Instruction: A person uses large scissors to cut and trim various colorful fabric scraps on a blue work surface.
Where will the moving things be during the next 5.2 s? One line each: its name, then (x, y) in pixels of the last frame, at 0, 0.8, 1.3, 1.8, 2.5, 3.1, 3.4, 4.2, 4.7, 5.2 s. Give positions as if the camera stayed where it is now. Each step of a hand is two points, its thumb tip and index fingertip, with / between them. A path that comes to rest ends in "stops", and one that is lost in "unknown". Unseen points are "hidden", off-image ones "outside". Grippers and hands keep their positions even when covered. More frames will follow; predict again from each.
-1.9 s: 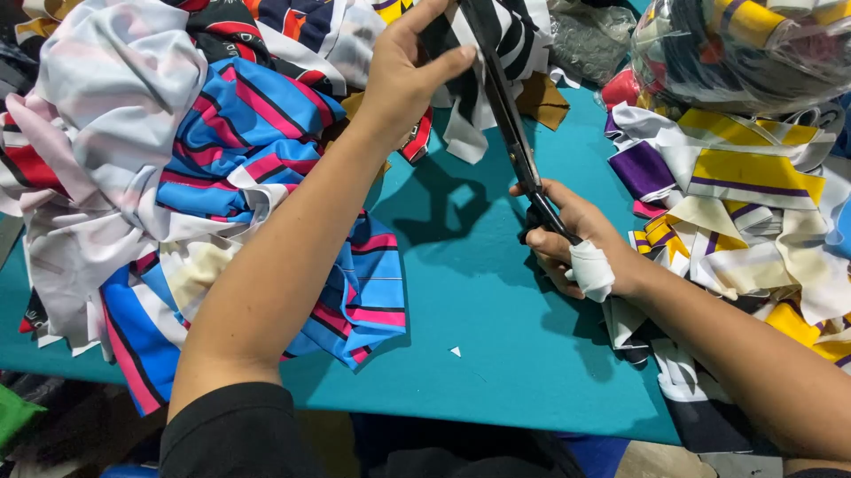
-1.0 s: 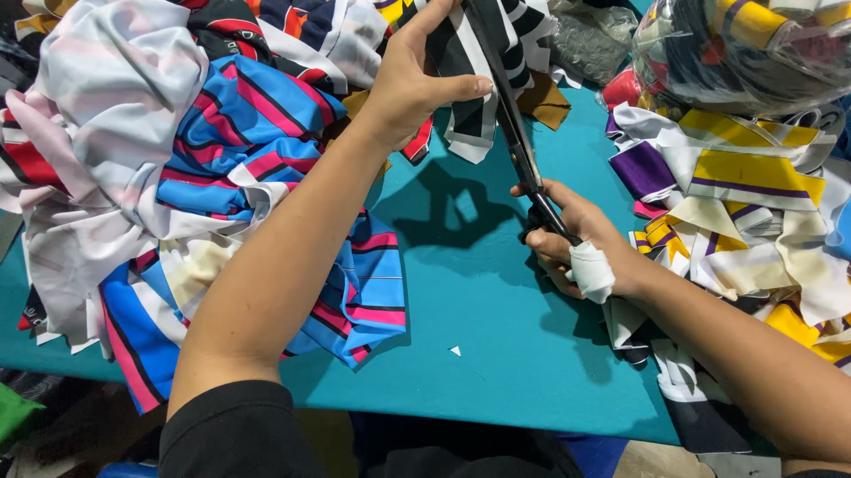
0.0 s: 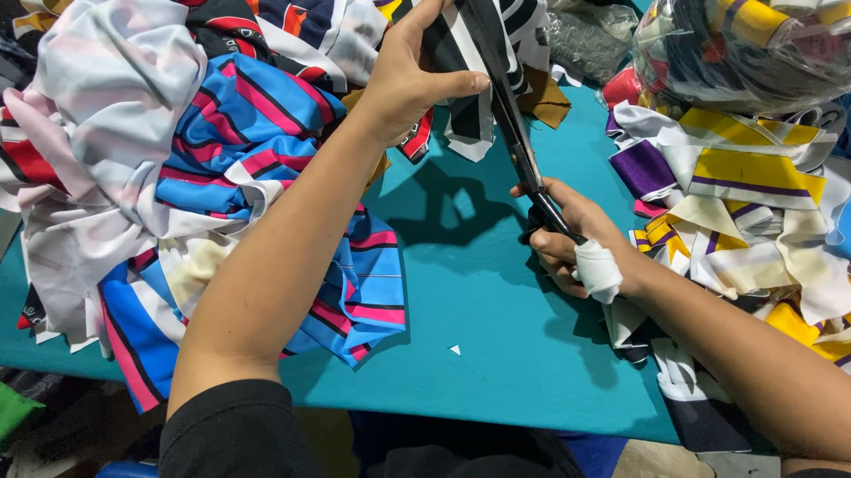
black and white striped fabric: (476, 64) (475, 63) (473, 65) (470, 78) (470, 68) (471, 68) (472, 68) (469, 67) (470, 84) (469, 69)
left hand: (485, 81)/outside (486, 80)/outside (489, 88)/outside (472, 60)/outside (488, 82)/outside (491, 83)/outside (491, 89)/outside (486, 82)/outside (479, 61)/outside (487, 82)/outside

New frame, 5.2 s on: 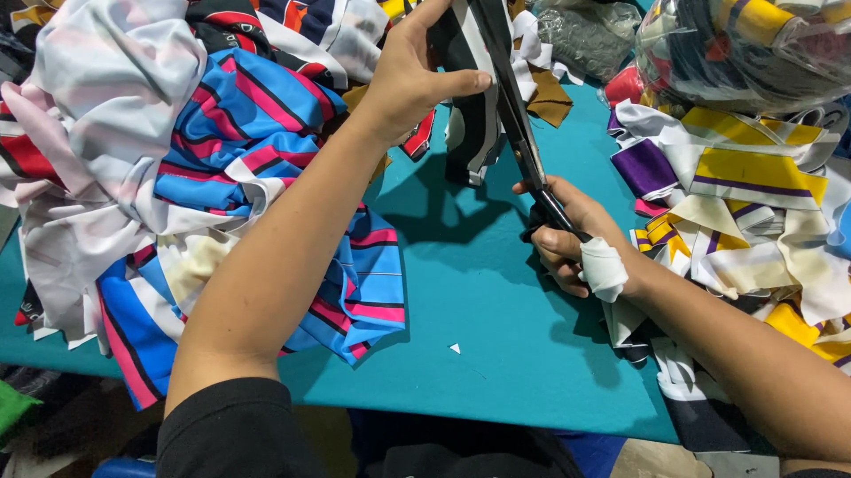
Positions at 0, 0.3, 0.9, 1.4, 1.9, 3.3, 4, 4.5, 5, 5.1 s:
large black scissors: (527, 159) (528, 160) (528, 161) (526, 164) (521, 199) (528, 213) stops
black and white striped fabric: (471, 66) (472, 67) (475, 89) (472, 89) (467, 95) (482, 74) (494, 71) stops
left hand: (489, 80)/outside (491, 84)/outside (488, 75)/outside (469, 49)/(467, 0) (440, 29)/(453, 13) (504, 130)/(520, 99) (504, 129)/(523, 99) (503, 129)/(520, 100) (506, 131)/(522, 100) (512, 122)/(528, 85)
right hand: (538, 234)/(516, 192) (537, 235)/(515, 194) (539, 235)/(515, 191) (530, 237)/(513, 190) (572, 271)/(537, 187) (612, 199)/(616, 175) (641, 196)/(629, 157) (635, 287)/(628, 237) (602, 235)/(607, 209) (620, 213)/(611, 230)

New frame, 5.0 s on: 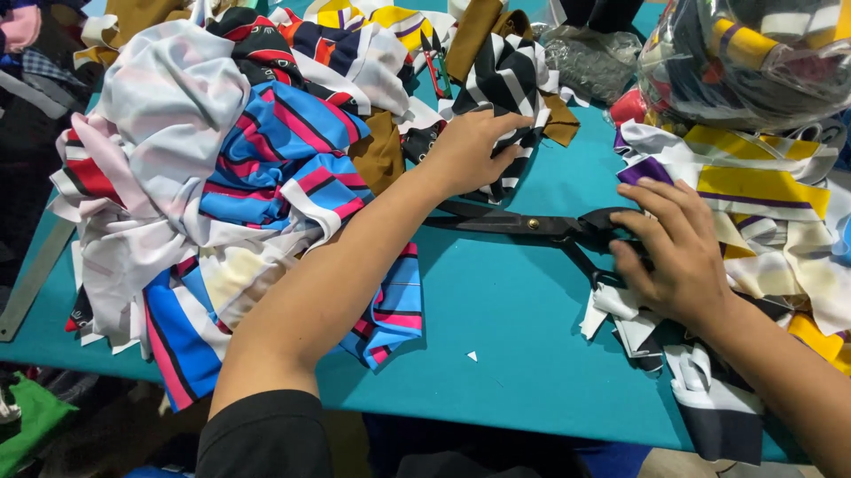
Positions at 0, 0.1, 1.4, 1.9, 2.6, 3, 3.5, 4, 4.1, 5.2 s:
black and white striped fabric: (504, 93) (503, 89) (579, 147) (625, 147) (596, 139) (588, 181) (580, 182) (555, 124) (547, 123) (523, 149)
left hand: (518, 148)/(532, 119) (524, 140)/(538, 106) (603, 223)/(608, 124) (591, 175)/(579, 99) (579, 176)/(592, 129) (572, 161)/(585, 145) (545, 158)/(542, 151) unknown
right hand: (612, 243)/(616, 218) (628, 222)/(621, 239) (625, 185)/(625, 157) (705, 171)/(712, 128) (717, 168)/(712, 143) (612, 194)/(592, 171) (654, 173)/(655, 151) (679, 153)/(690, 125) (676, 153)/(688, 125) (682, 160)/(682, 129)

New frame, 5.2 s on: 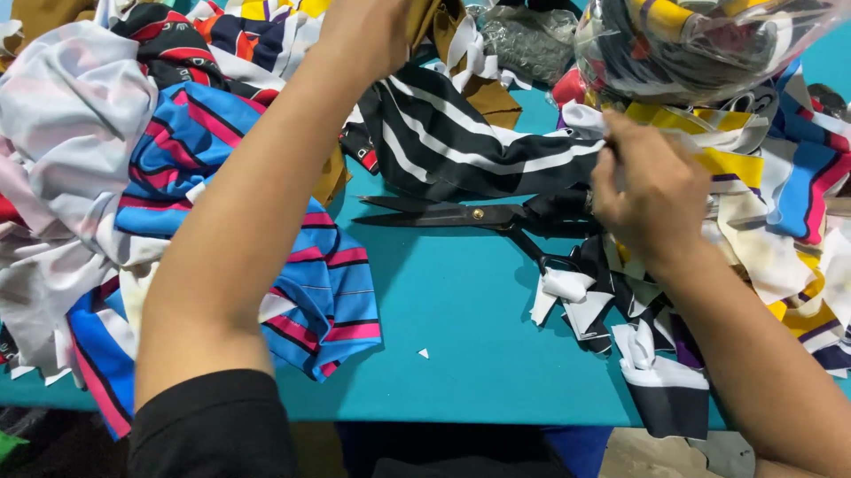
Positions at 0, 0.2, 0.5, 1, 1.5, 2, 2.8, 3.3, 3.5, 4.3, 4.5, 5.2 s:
large black scissors: (477, 214) (477, 214) (477, 214) (477, 214) (477, 214) (477, 214) (477, 214) (485, 212) (501, 215) (570, 157) (577, 148) (551, 95)
black and white striped fabric: (459, 143) (462, 144) (458, 140) (472, 102) (473, 92) (473, 76) (469, 81) (459, 83) (456, 82) (453, 70) (454, 72) (446, 83)
left hand: (389, 51)/(403, 23) (396, 64)/(388, 48) (380, 52)/(388, 24) (393, 49)/(393, 27) (398, 49)/(399, 37) (427, 162)/(420, 151) (438, 185)/(424, 186) (413, 148)/(410, 172) (419, 142)/(406, 164) (420, 173)/(438, 169) (422, 172)/(431, 153) (433, 160)/(430, 157)
right hand: (608, 147)/(606, 114) (580, 163)/(586, 126) (563, 167)/(580, 133) (607, 168)/(601, 121) (573, 170)/(568, 150) (568, 175)/(564, 156) (555, 259)/(533, 215) (561, 268)/(536, 210) (589, 271)/(545, 200) (624, 244)/(613, 156) (613, 239)/(616, 136) (563, 197)/(593, 122)

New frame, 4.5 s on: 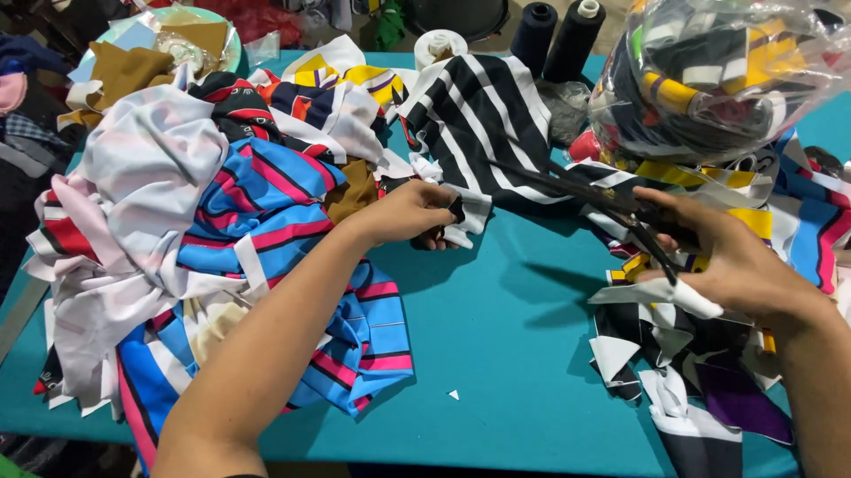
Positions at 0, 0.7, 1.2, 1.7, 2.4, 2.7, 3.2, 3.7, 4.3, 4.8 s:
large black scissors: (606, 198) (582, 152) (509, 159) (528, 135) (555, 138) (568, 134) (553, 149) (563, 144) (561, 143) (590, 125)
black and white striped fabric: (485, 130) (479, 139) (477, 140) (477, 140) (478, 136) (480, 141) (478, 144) (478, 150) (487, 142) (483, 140)
left hand: (454, 216)/(460, 199) (464, 206)/(461, 203) (541, 288)/(522, 259) (540, 291)/(514, 286) (473, 228)/(475, 220) (484, 210)/(470, 205) (431, 183)/(431, 167) (448, 175)/(443, 167) (463, 143)/(450, 129) (492, 201)/(508, 167)
right hand: (638, 281)/(634, 187) (588, 241)/(612, 174) (515, 246)/(546, 168) (522, 211)/(550, 153) (554, 198)/(544, 186) (551, 214)/(553, 181) (567, 224)/(578, 150) (553, 210)/(583, 148) (553, 208)/(587, 148) (557, 193)/(604, 133)

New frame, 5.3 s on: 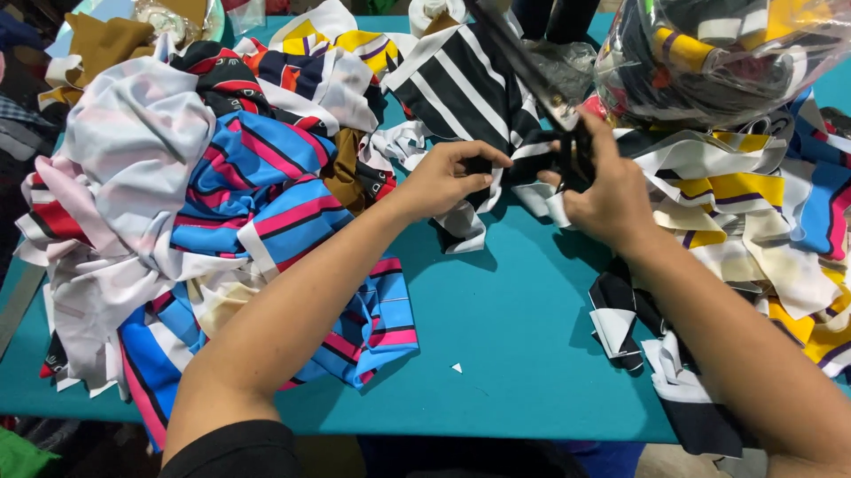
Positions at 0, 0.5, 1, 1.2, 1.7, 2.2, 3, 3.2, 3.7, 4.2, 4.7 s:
large black scissors: (556, 102) (580, 86) (548, 125) (562, 190) (548, 238) (549, 245) (513, 204) (515, 208) (516, 212) (519, 215) (517, 219)
left hand: (492, 179)/(511, 162) (494, 185)/(510, 185) (482, 162)/(491, 143) (474, 146)/(481, 112) (482, 152)/(479, 105) (476, 147)/(468, 97) (486, 156)/(459, 88) (488, 159)/(461, 89) (481, 145)/(464, 87) (485, 156)/(468, 88) (485, 161)/(469, 89)
right hand: (540, 181)/(576, 114) (558, 157)/(579, 98) (594, 180)/(559, 176) (702, 277)/(579, 227) (590, 294)/(547, 272) (588, 293)/(546, 276) (541, 265)/(508, 239) (534, 265)/(510, 244) (524, 273)/(507, 247) (530, 280)/(510, 250) (526, 283)/(510, 256)

